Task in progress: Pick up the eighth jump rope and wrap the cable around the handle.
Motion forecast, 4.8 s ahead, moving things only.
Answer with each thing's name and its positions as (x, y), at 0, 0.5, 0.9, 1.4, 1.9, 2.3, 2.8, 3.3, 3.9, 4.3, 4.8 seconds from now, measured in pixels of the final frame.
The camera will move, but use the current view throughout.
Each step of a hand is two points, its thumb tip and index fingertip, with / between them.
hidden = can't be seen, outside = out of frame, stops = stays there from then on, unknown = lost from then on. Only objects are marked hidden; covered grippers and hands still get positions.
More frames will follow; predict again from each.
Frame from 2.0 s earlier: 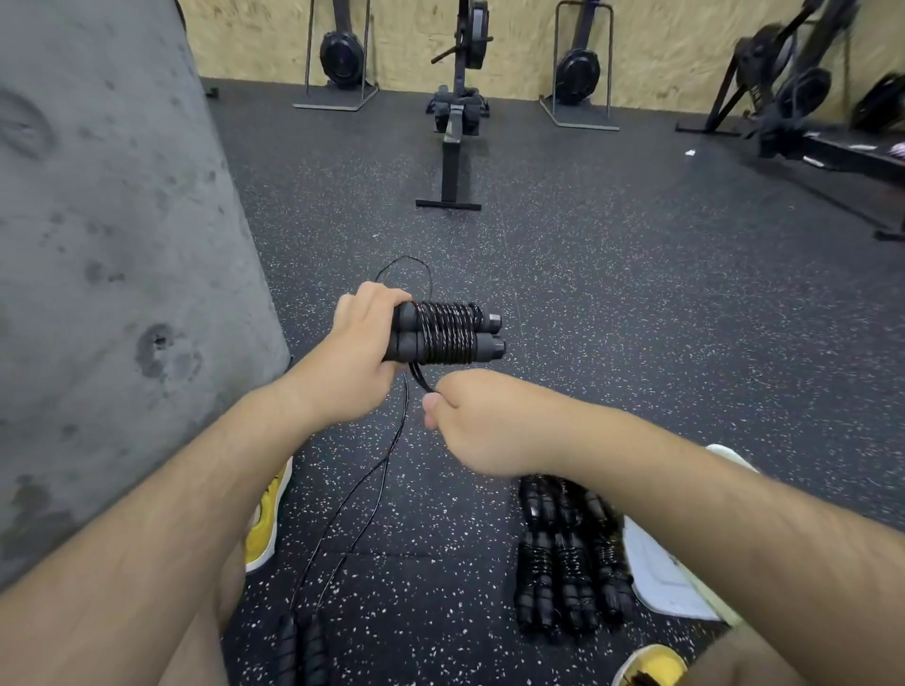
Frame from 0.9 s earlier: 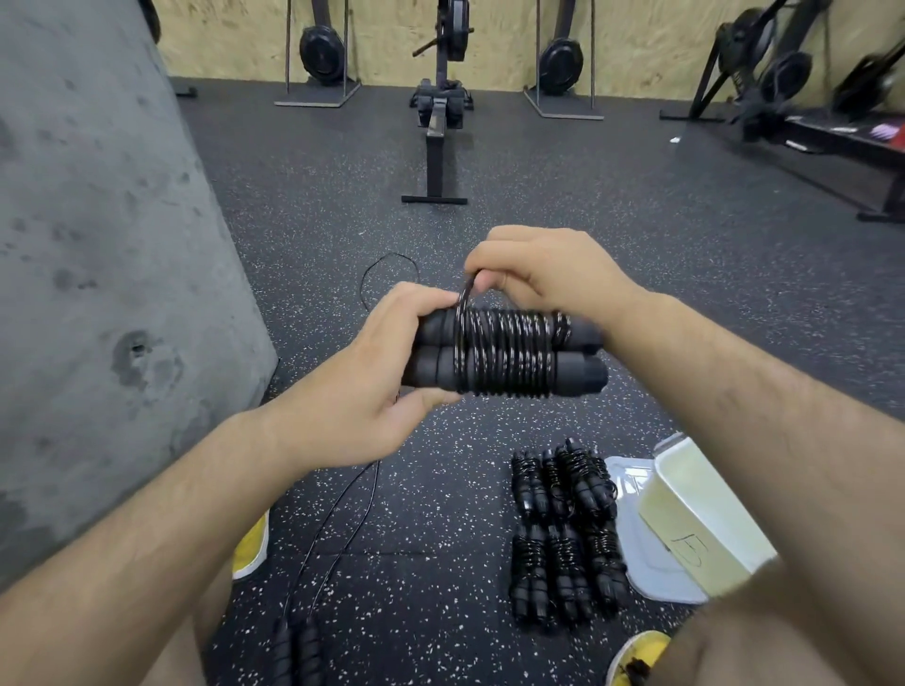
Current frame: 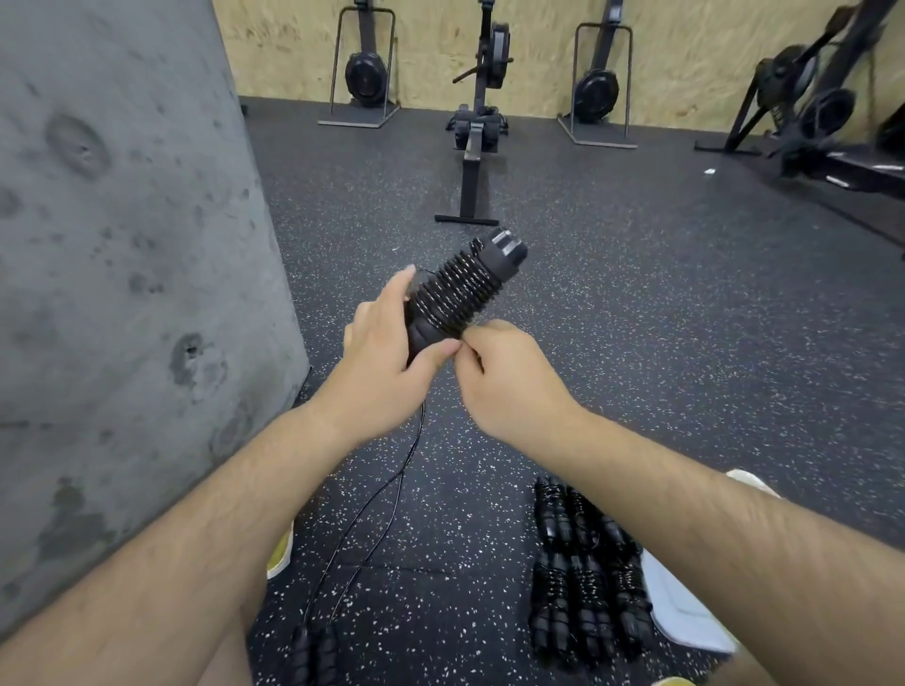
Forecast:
black jump rope: (455, 294) (433, 282) (441, 286) (450, 288) (454, 292) (457, 295) (449, 291) (454, 290) (477, 276) (468, 319) (470, 316)
left hand: (454, 337)/(418, 262) (438, 311)/(462, 267) (421, 336)/(455, 274) (435, 348)/(461, 277) (463, 343)/(469, 278) (444, 351)/(469, 290) (456, 345)/(464, 281) (464, 361)/(470, 292) (471, 380)/(479, 314) (480, 384)/(479, 295) (479, 383)/(454, 286)
right hand: (471, 346)/(477, 372) (430, 338)/(437, 317) (457, 346)/(457, 307) (492, 319)/(502, 330) (487, 345)/(502, 360) (469, 348)/(472, 367) (477, 327)/(469, 330) (447, 329)/(441, 324) (464, 334)/(467, 324) (487, 301)/(492, 296) (467, 327)/(476, 327)

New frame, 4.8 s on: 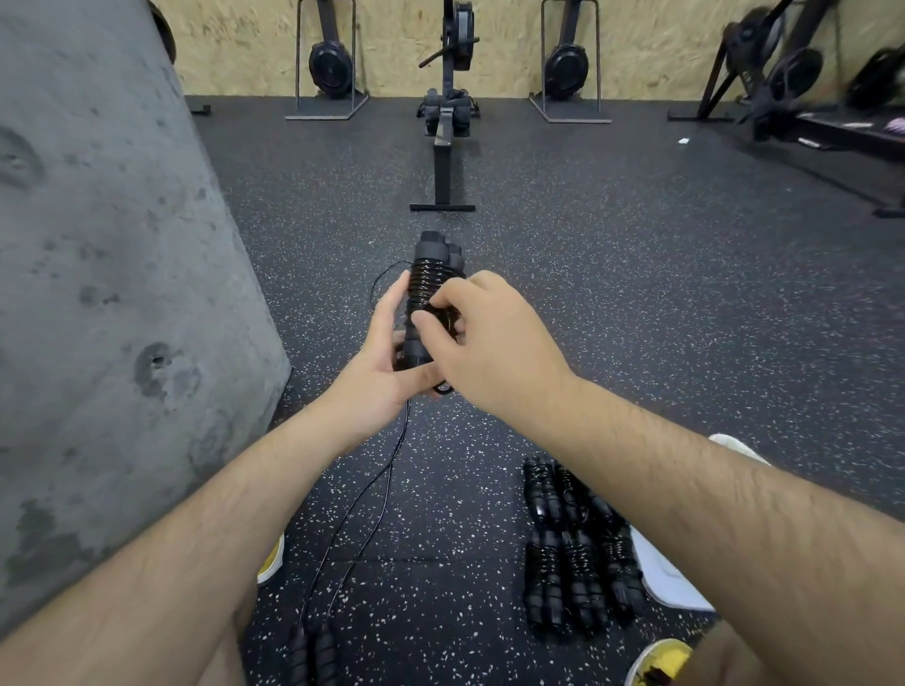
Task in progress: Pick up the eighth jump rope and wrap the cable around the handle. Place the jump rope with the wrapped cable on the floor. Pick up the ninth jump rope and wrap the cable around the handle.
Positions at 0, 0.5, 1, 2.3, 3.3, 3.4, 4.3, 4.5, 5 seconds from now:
black jump rope: (428, 301) (508, 324) (535, 452) (507, 519) stops
black jump rope: (312, 659) (312, 659) hidden hidden (295, 635) (303, 625) (390, 442) (424, 375) (439, 310)
left hand: (443, 369)/(410, 273) (494, 358)/(488, 292) (525, 471)/(520, 436) (399, 532)/(401, 515) (326, 620)/(325, 605) (331, 590)/(336, 595) (431, 331)/(441, 345) (448, 280)/(462, 292) (454, 254)/(463, 259)
right hand: (422, 312)/(433, 312) (529, 357)/(512, 292) (546, 476)/(546, 430) (407, 555)/(402, 528) (336, 612)/(342, 610) (344, 597)/(347, 594) (416, 364)/(415, 336) (439, 312)/(434, 283) (455, 260)/(461, 254)

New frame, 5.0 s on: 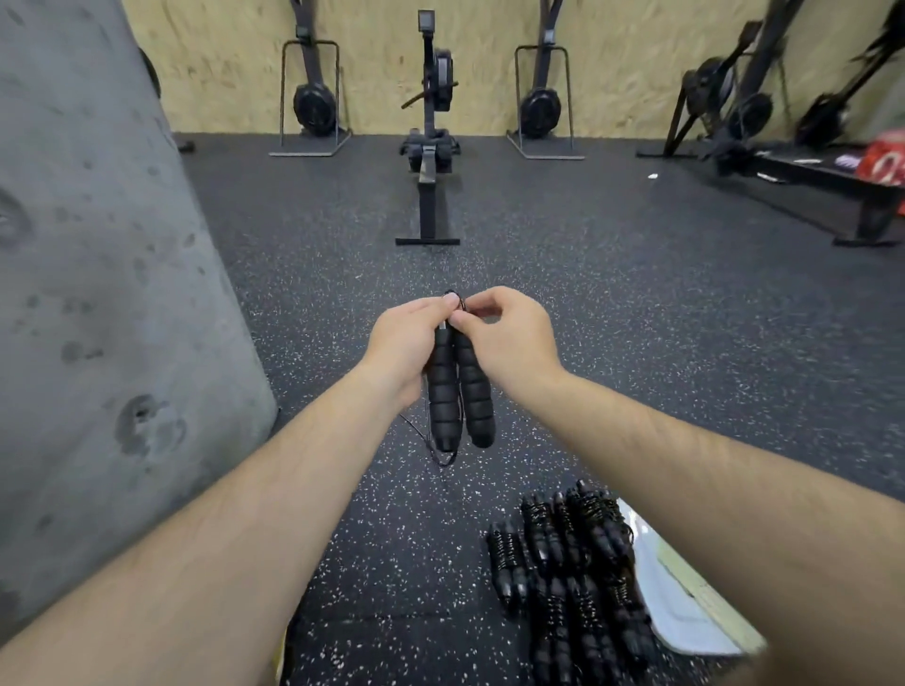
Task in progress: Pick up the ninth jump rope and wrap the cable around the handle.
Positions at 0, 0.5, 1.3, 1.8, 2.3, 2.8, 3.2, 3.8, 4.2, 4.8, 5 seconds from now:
black jump rope: (458, 379) (449, 376) (440, 334) (460, 349) (467, 347) (471, 339) (455, 300) (409, 294) (400, 316) (425, 342) (427, 344)
left hand: (456, 304)/(465, 308) (453, 294)/(447, 276) (428, 289)/(425, 282) (444, 379)/(439, 329) (460, 383)/(456, 316) (489, 376)/(463, 313) (469, 343)/(437, 283) (419, 332)/(392, 289) (407, 353)/(386, 305) (426, 377)/(412, 319) (431, 382)/(415, 320)
right hand: (458, 311)/(464, 304) (455, 325)/(467, 297) (460, 375)/(470, 334) (485, 378)/(485, 337) (498, 372)/(506, 339) (490, 362)/(491, 307) (359, 413)/(379, 365) (373, 377)/(421, 389) (494, 337)/(488, 355) (468, 338)/(504, 355) (465, 348)/(493, 352)

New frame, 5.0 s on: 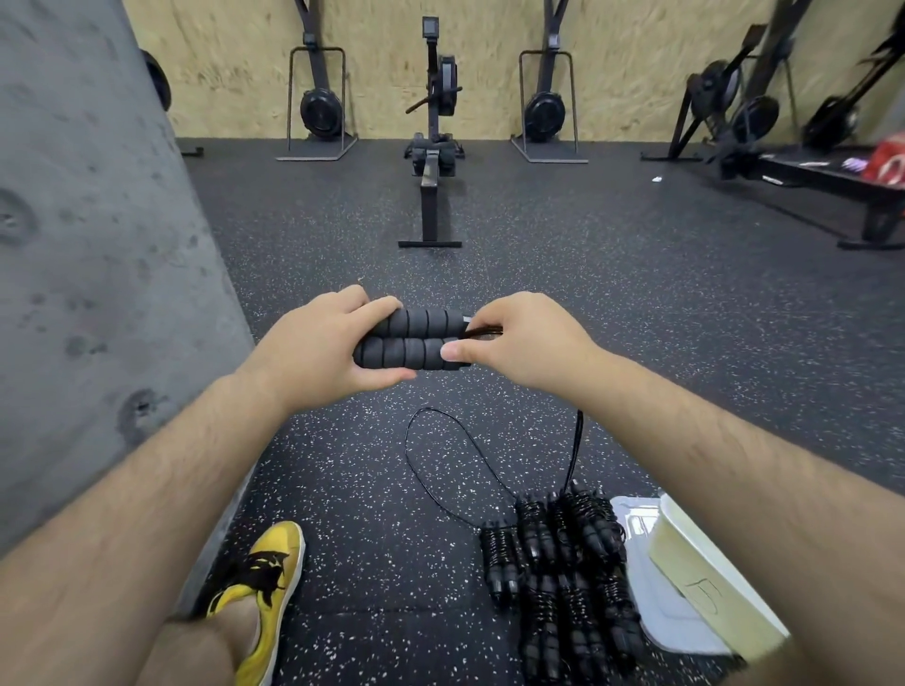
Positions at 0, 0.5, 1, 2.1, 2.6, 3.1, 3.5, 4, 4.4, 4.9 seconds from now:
black jump rope: (409, 339) (404, 333) (403, 344) (418, 314) (409, 320) (427, 379) (453, 379) (421, 304) (385, 305) (414, 373)
left hand: (411, 376)/(399, 317) (410, 373)/(396, 308) (409, 378)/(394, 328) (424, 348)/(396, 300) (410, 350)/(383, 305) (429, 407)/(421, 349) (456, 417)/(452, 349) (433, 339)/(402, 296) (398, 338)/(360, 295) (418, 404)/(407, 344)
right hand: (445, 344)/(473, 348) (438, 331)/(463, 340) (465, 317)/(477, 325) (442, 343)/(430, 371) (445, 355)/(453, 388) (472, 315)/(473, 319) (486, 318)/(480, 334) (439, 327)/(428, 360) (443, 354)/(463, 376) (476, 309)/(466, 322)

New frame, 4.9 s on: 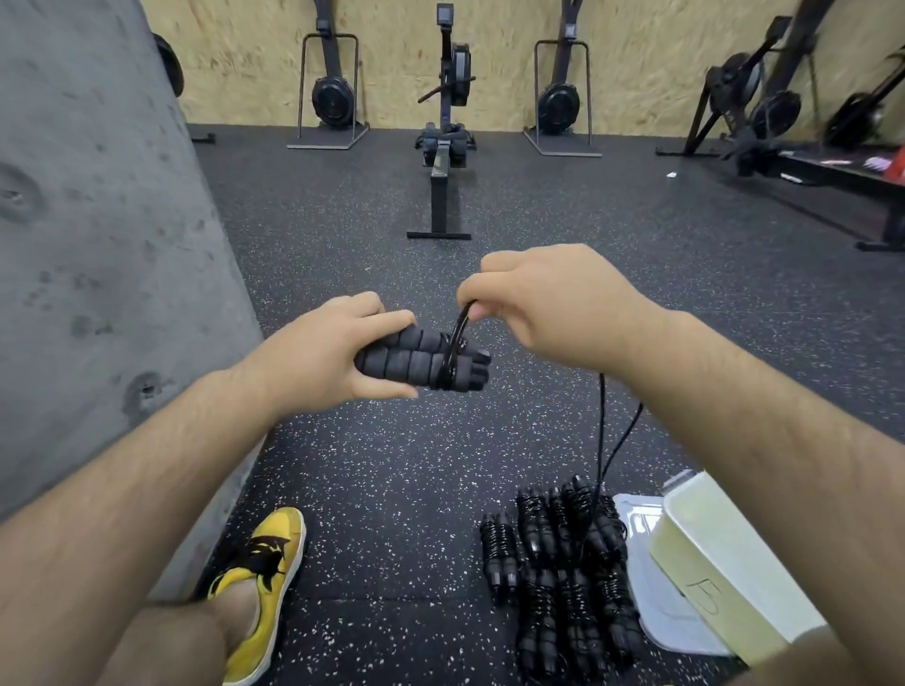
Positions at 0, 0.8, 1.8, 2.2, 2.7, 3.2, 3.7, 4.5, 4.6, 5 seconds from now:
black jump rope: (417, 361) (414, 293) (445, 399) (471, 345) (447, 316) (431, 317) (422, 302) (423, 329) (427, 336) (480, 395)
left hand: (421, 393)/(411, 332) (429, 329)/(397, 292) (448, 429)/(436, 379) (471, 399)/(473, 321) (451, 361)/(443, 300) (433, 363)/(417, 277) (425, 348)/(398, 259) (420, 371)/(405, 307) (426, 377)/(411, 313) (461, 436)/(482, 359)
right hand: (483, 297)/(472, 310) (428, 350)/(418, 383) (468, 324)/(481, 333) (492, 351)/(486, 355) (443, 368)/(428, 372) (425, 378)/(410, 380) (432, 352)/(411, 384) (475, 333)/(497, 360) (473, 324)/(498, 342) (484, 311)/(494, 315)

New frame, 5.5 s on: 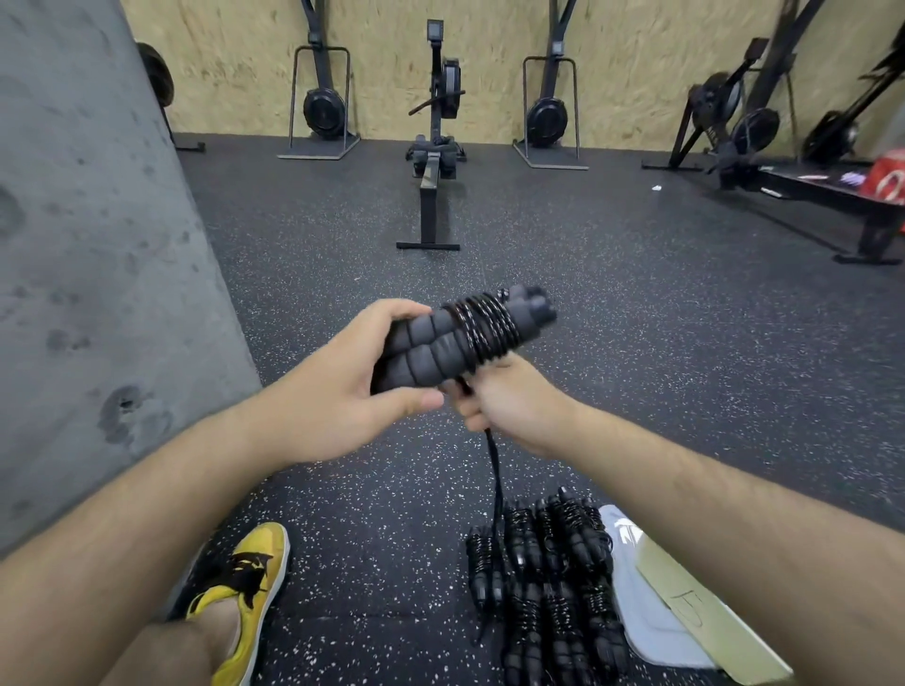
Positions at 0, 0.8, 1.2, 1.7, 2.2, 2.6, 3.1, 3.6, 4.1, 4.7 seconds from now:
black jump rope: (455, 341) (385, 318) (385, 335) (436, 414) (461, 349) (419, 329) (387, 332) (444, 406) (450, 309) (405, 274)
left hand: (437, 403)/(435, 322) (371, 357)/(362, 313) (366, 372)/(357, 337) (385, 432)/(429, 389) (430, 406)/(422, 316) (391, 374)/(383, 306) (359, 366)/(355, 310) (372, 403)/(418, 366) (436, 365)/(410, 296) (401, 309)/(416, 246)
right hand: (451, 364)/(441, 388) (411, 400)/(418, 418) (413, 393)/(439, 408) (460, 305)/(450, 311) (447, 377)/(450, 407) (399, 388)/(401, 409) (411, 409)/(423, 409) (448, 300)/(456, 308) (442, 354)/(427, 370) (407, 329)/(418, 323)

